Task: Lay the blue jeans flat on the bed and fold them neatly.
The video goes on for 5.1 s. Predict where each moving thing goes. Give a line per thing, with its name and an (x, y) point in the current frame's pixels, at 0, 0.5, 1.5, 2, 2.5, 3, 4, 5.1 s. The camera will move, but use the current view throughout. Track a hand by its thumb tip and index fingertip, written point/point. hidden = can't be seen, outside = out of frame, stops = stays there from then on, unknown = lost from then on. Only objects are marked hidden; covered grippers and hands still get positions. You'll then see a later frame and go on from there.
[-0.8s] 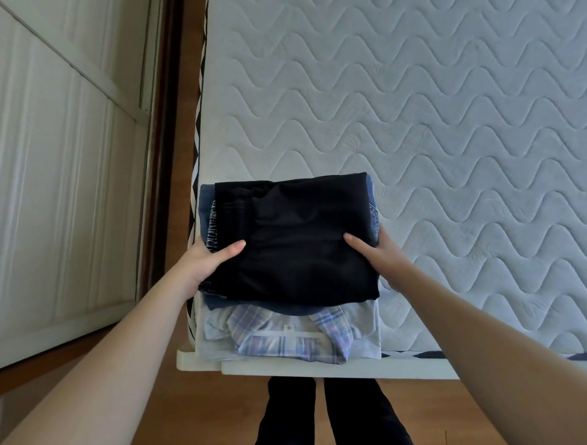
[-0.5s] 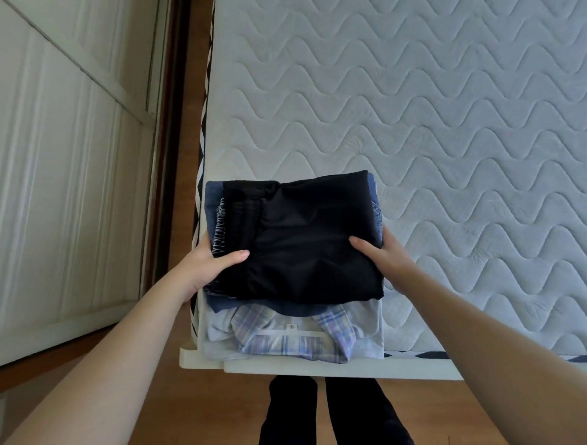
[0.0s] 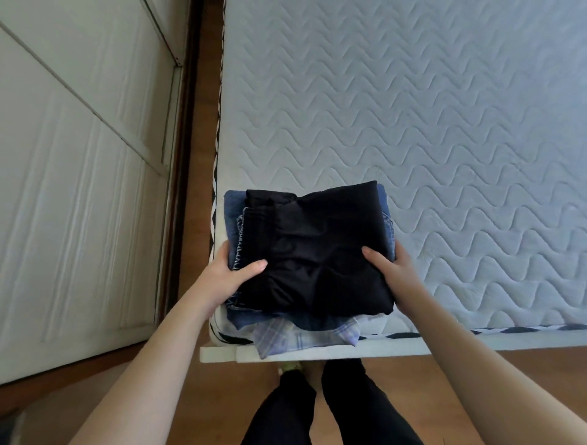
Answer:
stack of folded clothes (black pants, blue jeans, plaid-collar shirt): (310, 260) (484, 315) outside outside outside outside outside outside
left hand: (266, 259)/(250, 237) (418, 291)/(382, 232) outside outside outside outside outside outside
right hand: (362, 249)/(369, 234) outside outside outside outside outside outside outside

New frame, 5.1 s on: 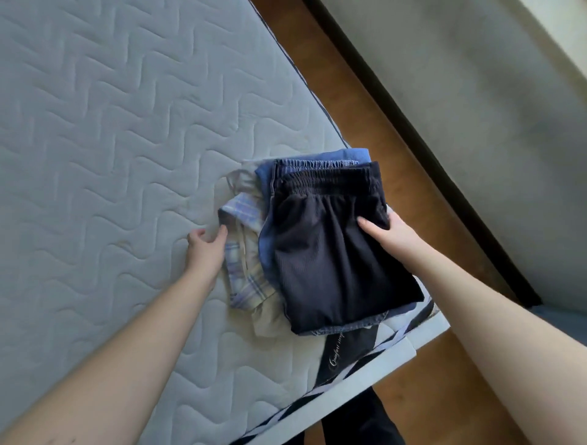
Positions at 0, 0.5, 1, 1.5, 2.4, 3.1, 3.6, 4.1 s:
stack of folded clothes (black pants, blue jeans, plaid-collar shirt): (321, 243) (326, 243) (321, 244) (330, 259) (326, 267) (327, 267) (325, 272) (335, 285)
left hand: (224, 227)/(210, 234) (263, 260)/(261, 261) (261, 255)/(263, 249) (301, 220)/(305, 208) (270, 293)/(267, 285) (288, 323)/(281, 313) (300, 347)/(298, 336) (307, 355)/(272, 346)
right hand: (357, 218)/(365, 208) (348, 220)/(356, 207) (360, 234)/(368, 204) (356, 304)/(388, 293) (385, 236)/(395, 220) (375, 256)/(391, 218) (381, 277)/(395, 254) (408, 277)/(429, 243)

